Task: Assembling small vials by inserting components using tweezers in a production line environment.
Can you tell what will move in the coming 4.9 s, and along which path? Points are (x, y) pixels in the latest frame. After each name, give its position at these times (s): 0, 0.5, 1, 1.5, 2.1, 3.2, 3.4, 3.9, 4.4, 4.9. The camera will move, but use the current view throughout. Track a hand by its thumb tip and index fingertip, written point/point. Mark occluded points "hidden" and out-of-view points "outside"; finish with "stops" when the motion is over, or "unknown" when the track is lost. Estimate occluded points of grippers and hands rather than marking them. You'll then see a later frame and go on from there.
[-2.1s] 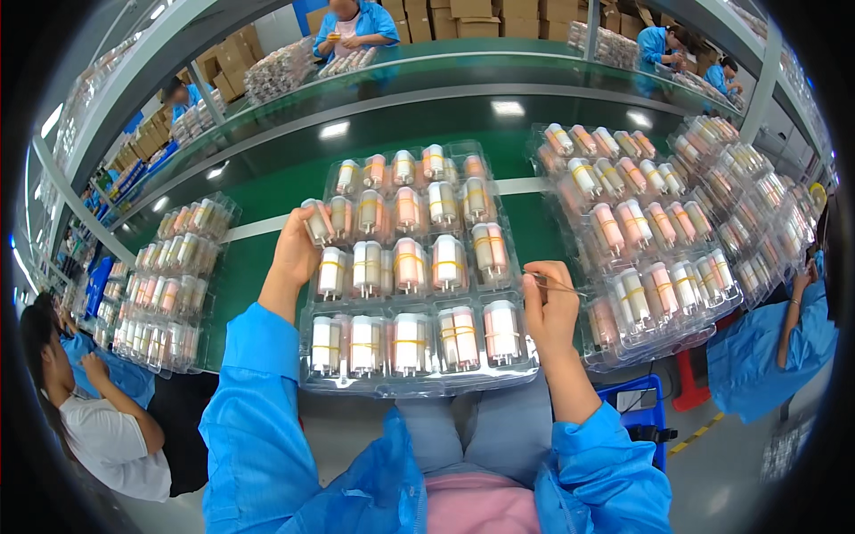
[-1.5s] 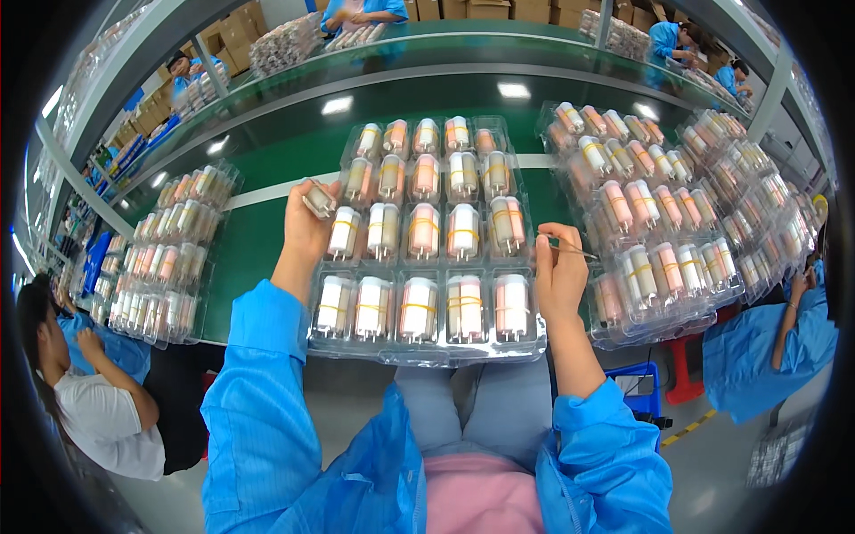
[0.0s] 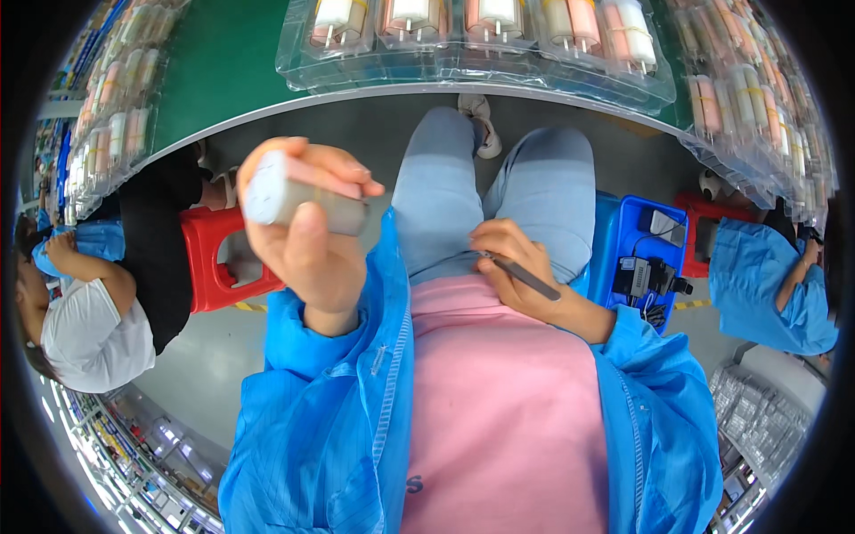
bundle of three vials with white caps: (305, 195) (476, 209) (514, 216) (516, 219) (518, 220) stops
metal tweezers with white tips: (522, 275) (606, 207) (643, 243) (630, 236) (632, 237) (628, 238) (626, 261) (638, 268) (641, 231) (639, 227)
left hand: (307, 208)/(292, 131) (507, 226)/(496, 189) (543, 225)/(529, 190) (543, 217)/(524, 194) (543, 212)/(525, 197) (546, 206)/(521, 198) (547, 207)/(520, 200) (542, 201)/(515, 197) (549, 221)/(528, 207) (553, 224)/(533, 205)
right hand: (477, 264)/(476, 249) (572, 202)/(559, 182) (574, 246)/(568, 217) (547, 235)/(552, 209) (546, 237)/(550, 210) (542, 236)/(550, 218) (525, 242)/(538, 222) (520, 247)/(537, 229) (564, 230)/(565, 203) (553, 222)/(557, 200)

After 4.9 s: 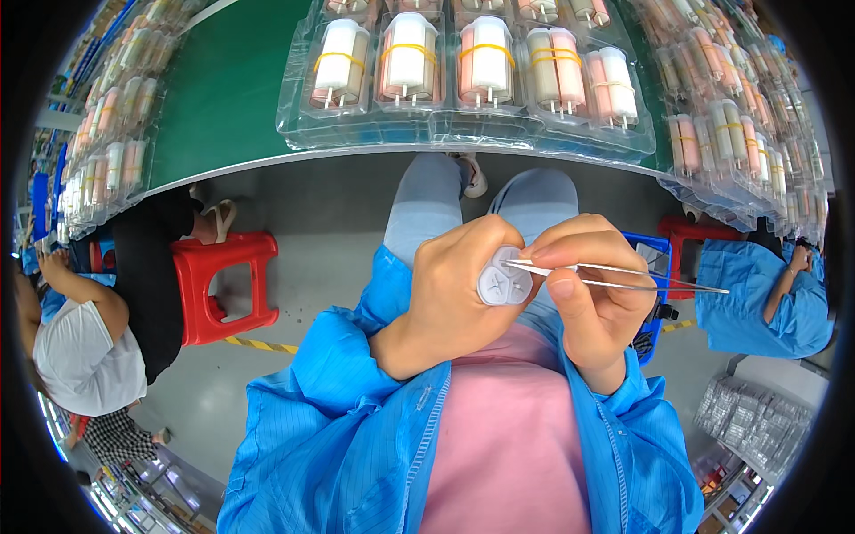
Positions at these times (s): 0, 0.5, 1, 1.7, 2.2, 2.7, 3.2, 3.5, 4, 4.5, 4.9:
bundle of three vials with white caps: (504, 276) (503, 277) (503, 278) (504, 280) (505, 283) (502, 275) (508, 294) (512, 308) stops
metal tweezers with white tips: (616, 278) (618, 276) (615, 282) (618, 291) (614, 325) (635, 284) (625, 269) (613, 258) (610, 254) (613, 251) (618, 259)
right hand: (536, 277)/(540, 257) (533, 276)/(537, 256) (529, 279)/(535, 260) (526, 279)/(533, 265) (516, 279)/(528, 267) (563, 285)/(566, 260) (550, 306)/(543, 278) (537, 308)/(525, 286) (537, 304)/(530, 285) (538, 299)/(533, 286) (528, 306)/(529, 292)

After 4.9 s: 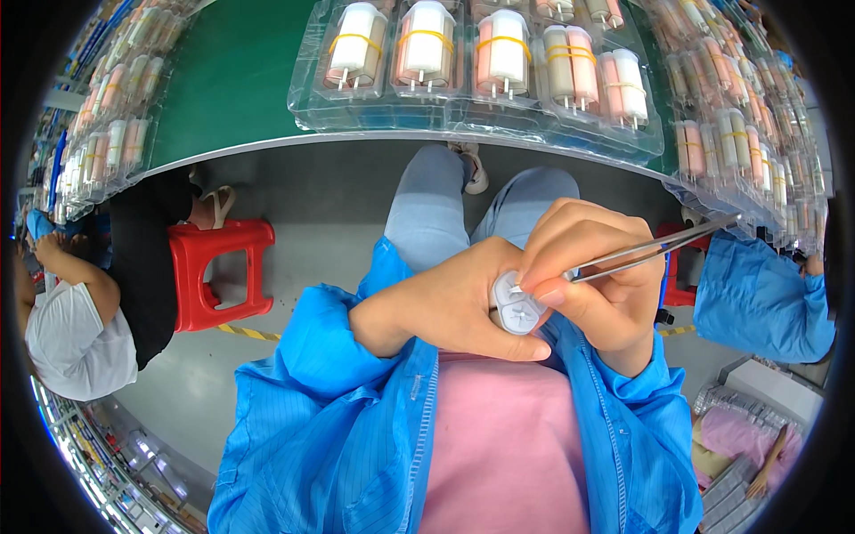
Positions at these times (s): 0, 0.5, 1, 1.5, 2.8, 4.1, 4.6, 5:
bundle of three vials with white caps: (517, 302) (514, 292) (523, 268) (529, 278) (530, 293) (507, 230) (567, 210) (531, 224)
metal tweezers with white tips: (628, 254) (635, 277) (664, 237) (644, 257) (640, 256) (663, 236) (664, 230) (656, 233)
left hand: (540, 361)/(536, 330) (541, 332)/(537, 309) (550, 320)/(530, 293) (555, 328)/(539, 296) (548, 353)/(538, 316) (556, 275)/(529, 237) (574, 239)/(567, 188) (570, 265)/(559, 233)
right hand: (537, 297)/(538, 283) (529, 295)/(531, 282) (606, 250)/(596, 229) (568, 276)/(566, 258) (547, 294)/(549, 276) (613, 239)/(600, 227) (634, 225)/(622, 212) (634, 229)/(618, 223)

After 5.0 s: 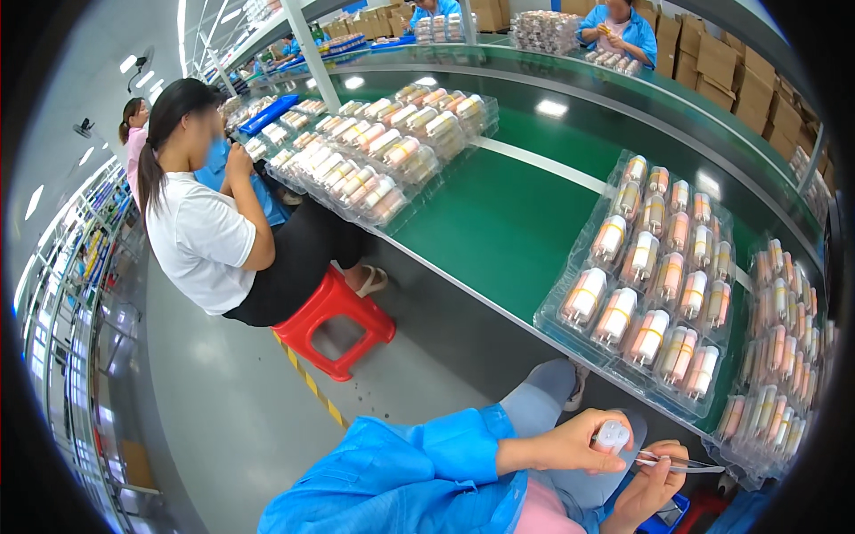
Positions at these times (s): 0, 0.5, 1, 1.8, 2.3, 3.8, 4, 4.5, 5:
bundle of three vials with white caps: (611, 437) (615, 411) (506, 447) (595, 446) (595, 453) (594, 455) (593, 455) (594, 451) (593, 462)
metal tweezers with white tips: (679, 463) (696, 472) (671, 470) (673, 470) (658, 474) (654, 478) (653, 482) (626, 505) (661, 464)
left hand: (619, 468)/(622, 448) (653, 439)/(682, 413) (508, 487)/(507, 488) (613, 456)/(609, 443) (605, 467)/(606, 450) (613, 470)/(601, 452) (608, 467)/(600, 451) (599, 457)/(597, 444) (598, 477)/(602, 463)
right hand: (667, 457)/(659, 453) (654, 462)/(650, 455) (646, 464)/(642, 455) (651, 465)/(652, 450) (618, 470)/(625, 457) (603, 468)/(613, 462) (600, 468)/(611, 463) (591, 467)/(606, 460) (620, 464)/(625, 452)

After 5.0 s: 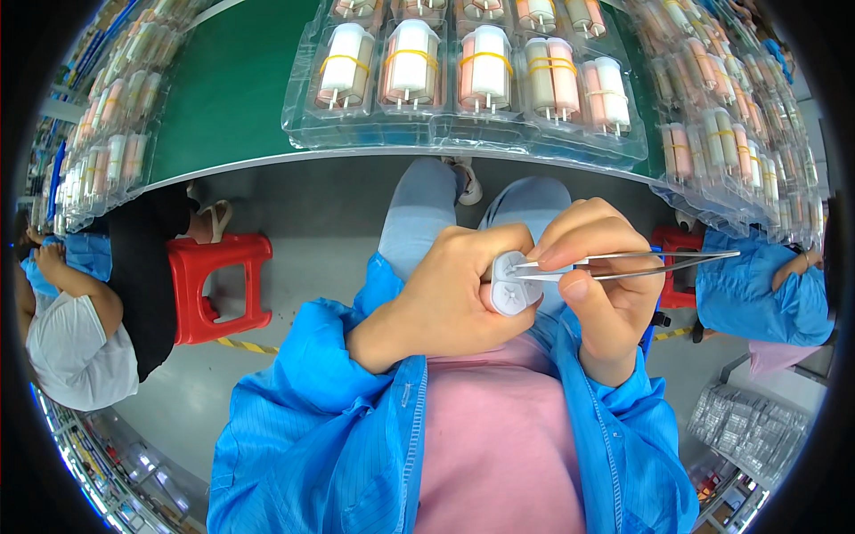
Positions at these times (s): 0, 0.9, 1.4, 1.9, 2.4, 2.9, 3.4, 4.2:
bundle of three vials with white caps: (513, 283) (516, 294) (514, 292) (509, 287) (512, 272) (512, 255) (517, 259) (517, 262)
metal tweezers with white tips: (624, 264) (625, 261) (628, 270) (618, 324) (638, 269) (635, 261) (627, 285) (627, 273)
left hand: (535, 302)/(527, 280) (536, 319)/(542, 291) (533, 315)/(543, 282) (524, 292)/(520, 274) (526, 281)/(512, 264) (542, 273)/(527, 227) (544, 282)/(535, 246) (541, 279)/(533, 245)
right hand: (552, 286)/(549, 262) (547, 282)/(546, 268) (533, 281)/(538, 269) (521, 290)/(530, 277) (569, 282)/(567, 255) (576, 265)/(572, 238) (543, 288)/(547, 271) (546, 279)/(551, 264)

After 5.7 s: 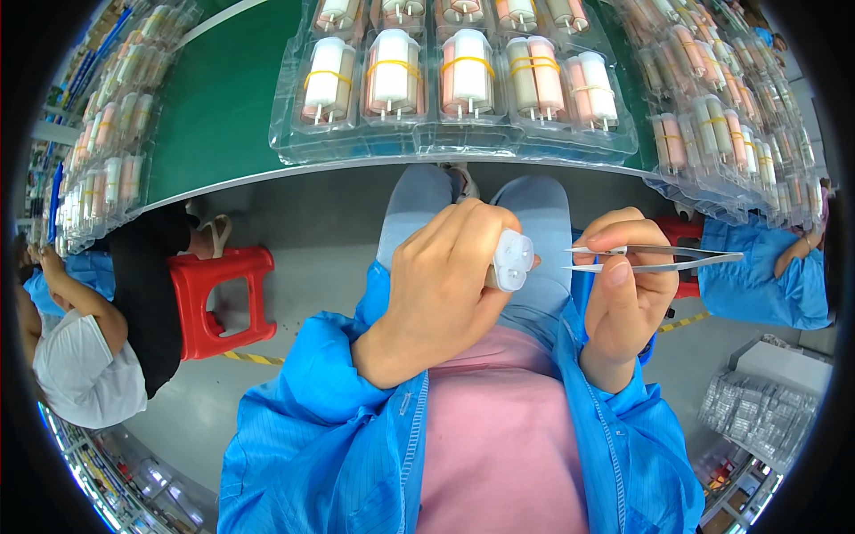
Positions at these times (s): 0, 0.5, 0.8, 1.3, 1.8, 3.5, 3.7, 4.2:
bundle of three vials with white caps: (510, 260) (509, 266) (501, 262) (498, 254) (512, 254) (505, 261) (499, 259) outside
metal tweezers with white tips: (652, 259) (642, 257) (657, 273) (521, 512) hidden (669, 508) (742, 456) (646, 175)
left hand: (526, 260)/(511, 239) (540, 280)/(522, 250) (548, 297)/(535, 264) (544, 274)/(535, 262) (544, 287)/(547, 250) (506, 269)/(512, 224) (504, 272)/(497, 217) outside
right hand: (604, 265)/(597, 238) (597, 264)/(587, 237) (620, 289)/(618, 240) (475, 488)/(495, 446) (460, 509)/(472, 470) (583, 524)/(574, 462) (683, 456)/(671, 379) (627, 143)/(627, 119)

